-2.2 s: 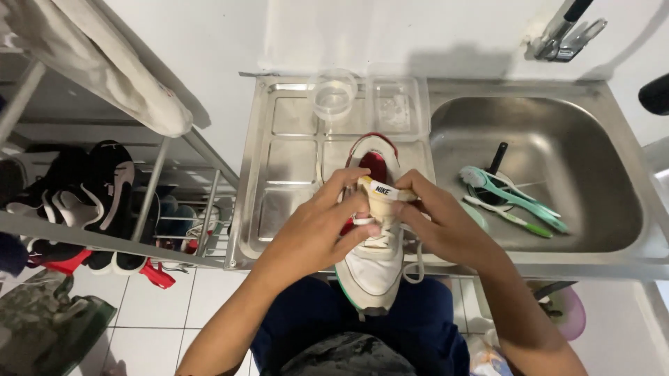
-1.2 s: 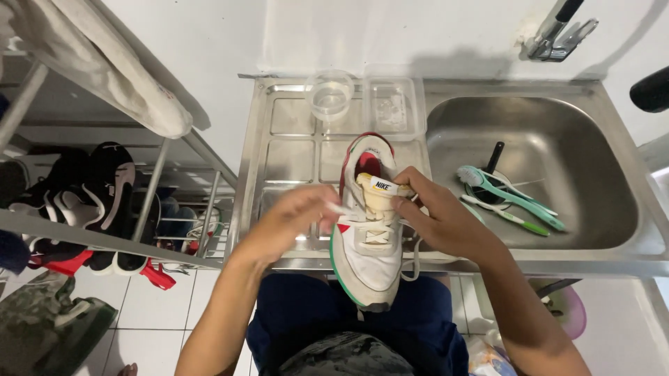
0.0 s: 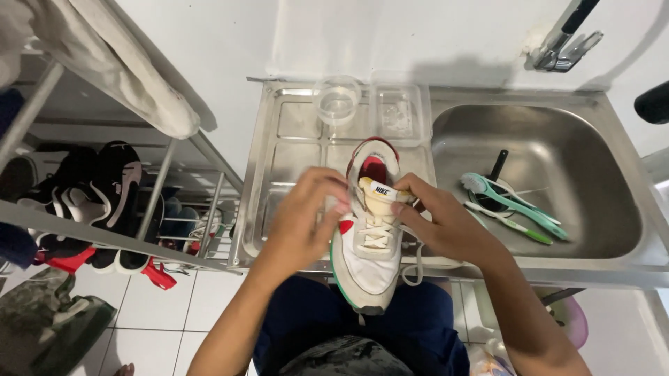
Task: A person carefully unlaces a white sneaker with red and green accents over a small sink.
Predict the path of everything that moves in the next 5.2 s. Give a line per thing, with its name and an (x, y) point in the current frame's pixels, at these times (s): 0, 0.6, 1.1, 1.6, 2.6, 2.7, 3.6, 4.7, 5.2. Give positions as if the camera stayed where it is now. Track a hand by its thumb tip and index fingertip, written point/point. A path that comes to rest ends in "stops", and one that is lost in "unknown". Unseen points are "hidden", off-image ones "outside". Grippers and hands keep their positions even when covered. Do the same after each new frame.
white shoelace: (373, 232) (373, 234) (371, 236) (355, 222) (388, 212) (387, 215) (388, 207) (391, 200) (374, 229)
left hand: (345, 206)/(346, 203) (345, 217)/(367, 208) (342, 212)/(358, 211) (351, 207)/(348, 216) (354, 222)/(355, 223) (352, 219)/(355, 222) (350, 222)/(353, 222) (345, 226)/(350, 225) (352, 223)/(348, 224)
right hand: (396, 207)/(392, 206) (397, 204)/(394, 203) (389, 204)/(381, 183) (367, 222)/(374, 215) (409, 192)/(411, 191) (406, 193)/(401, 181) (415, 172)/(410, 178) (428, 173)/(432, 176) (366, 229)/(375, 223)

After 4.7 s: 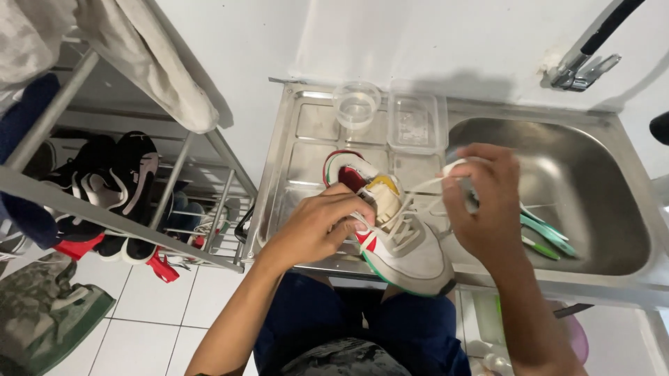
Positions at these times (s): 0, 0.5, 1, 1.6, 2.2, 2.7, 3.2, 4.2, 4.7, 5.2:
white sneaker with red and green accents: (389, 222) (390, 224) (389, 226) (387, 232) (385, 230) (381, 230) (375, 223) stops
white shoelace: (410, 204) (391, 231) (423, 206) (396, 211) (396, 235) (385, 217) (383, 228) (389, 229) (384, 221) (389, 227)
left hand: (365, 225)/(370, 225) (371, 223)/(368, 223) (365, 223)/(366, 229) (351, 186)/(351, 184) (395, 231)/(391, 222) (367, 226)/(361, 222) (386, 228)/(384, 221) (390, 221)/(382, 218) (377, 205)/(388, 179) (398, 229)/(392, 219)
right hand: (448, 179)/(452, 182) (385, 230)/(392, 225) (469, 171)/(474, 171) (404, 178)/(396, 159) (423, 209)/(401, 209) (414, 217)/(409, 223) (402, 213)/(401, 223) (405, 212)/(400, 221) (408, 210)/(404, 220) (409, 210)/(404, 225)

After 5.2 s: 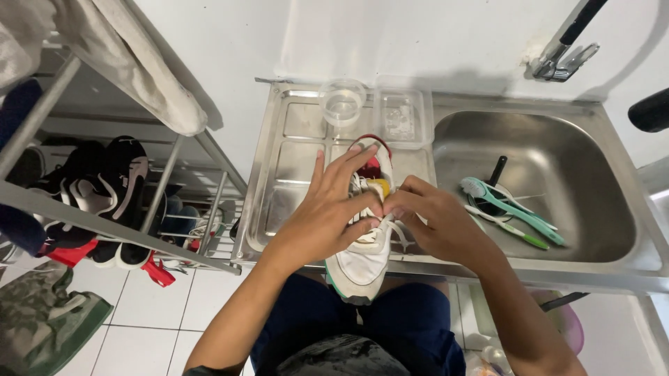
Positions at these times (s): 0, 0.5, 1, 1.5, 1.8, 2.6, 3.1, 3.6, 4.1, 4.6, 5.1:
white shoelace: (373, 222) (351, 202) (361, 216) (366, 215) (356, 226) (359, 221) (360, 214) (360, 216) (357, 216) (377, 215) (355, 218)
left hand: (381, 225)/(375, 214) (276, 156)/(277, 153) (353, 226)/(357, 212) (334, 210)/(353, 214) (339, 212)/(360, 212) (358, 247)/(347, 219) (356, 249)/(348, 213) (362, 262)/(348, 214) stops
right hand: (392, 205)/(389, 220) (402, 209)/(393, 218) (387, 225)/(388, 218) (394, 219)/(396, 215) (366, 234)/(361, 224) (365, 232)/(370, 234) (377, 226)/(366, 210) (365, 222)/(375, 222) (371, 227)/(355, 214) (436, 198)/(439, 208) (360, 225)/(360, 222)

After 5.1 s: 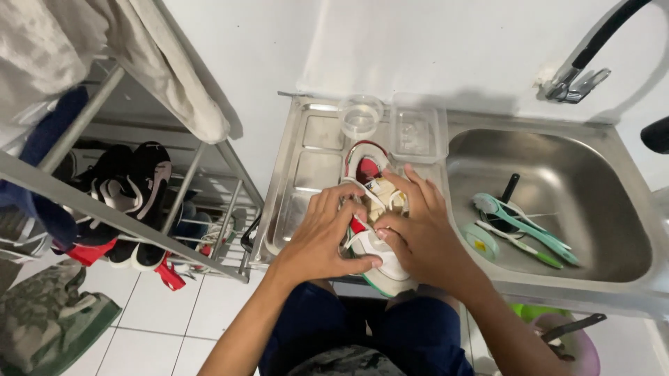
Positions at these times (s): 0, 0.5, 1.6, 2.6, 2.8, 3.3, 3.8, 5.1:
white shoelace: (371, 225) (391, 216) (373, 225) (397, 217) (407, 222) (411, 213) (382, 221) (382, 212)
left hand: (375, 267)/(362, 223) (373, 266)/(361, 222) (358, 238)/(359, 238) (373, 253)/(365, 219) (376, 253)/(359, 223) (393, 244)/(400, 212) (277, 157)/(276, 149) (383, 235)/(381, 230)
right hand: (376, 231)/(376, 229) (455, 187)/(453, 189) (385, 228)/(389, 231) (450, 196)/(445, 204) (529, 170)/(530, 175) (430, 202)/(421, 195) (414, 212)/(420, 215) (391, 224)/(399, 223)

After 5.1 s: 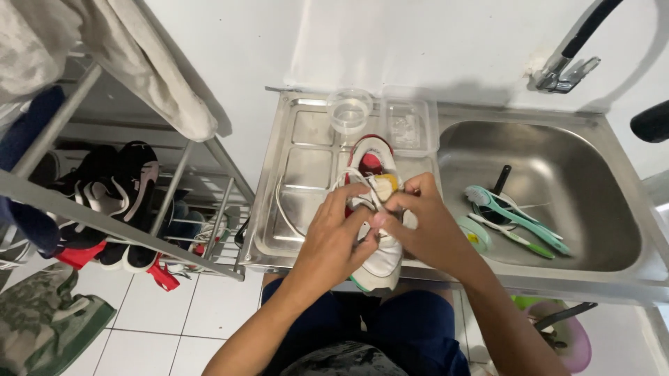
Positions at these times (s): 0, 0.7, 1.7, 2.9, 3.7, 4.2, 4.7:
white shoelace: (371, 209) (397, 239) (390, 228) (385, 227) (387, 229) (367, 212) (377, 227)
left hand: (372, 233)/(371, 228) (378, 233)/(377, 229) (365, 223)/(363, 222) (382, 229)/(379, 219) (379, 227)/(379, 214) (333, 191)/(334, 186) (381, 227)/(380, 219)
right hand: (381, 221)/(390, 220) (480, 316)/(475, 344) (394, 210)/(395, 222) stops

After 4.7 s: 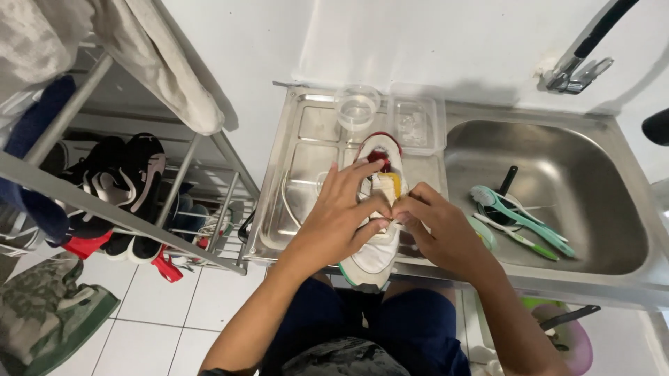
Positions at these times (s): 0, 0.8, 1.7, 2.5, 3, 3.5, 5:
white shoelace: (383, 223) (330, 200) (336, 216) (344, 219) (375, 225) (401, 217) (404, 220)
left hand: (387, 224)/(385, 216) (364, 259)/(373, 217) (389, 305)/(388, 274) (407, 286)/(401, 264) (356, 218)/(344, 199) (351, 208)/(330, 208) (345, 225)/(319, 223)
right hand: (400, 212)/(396, 221) (396, 219)/(391, 216) (381, 241)/(387, 255) (398, 221)/(397, 235) (415, 212)/(425, 230) (464, 196)/(463, 215) (411, 225)/(421, 227)

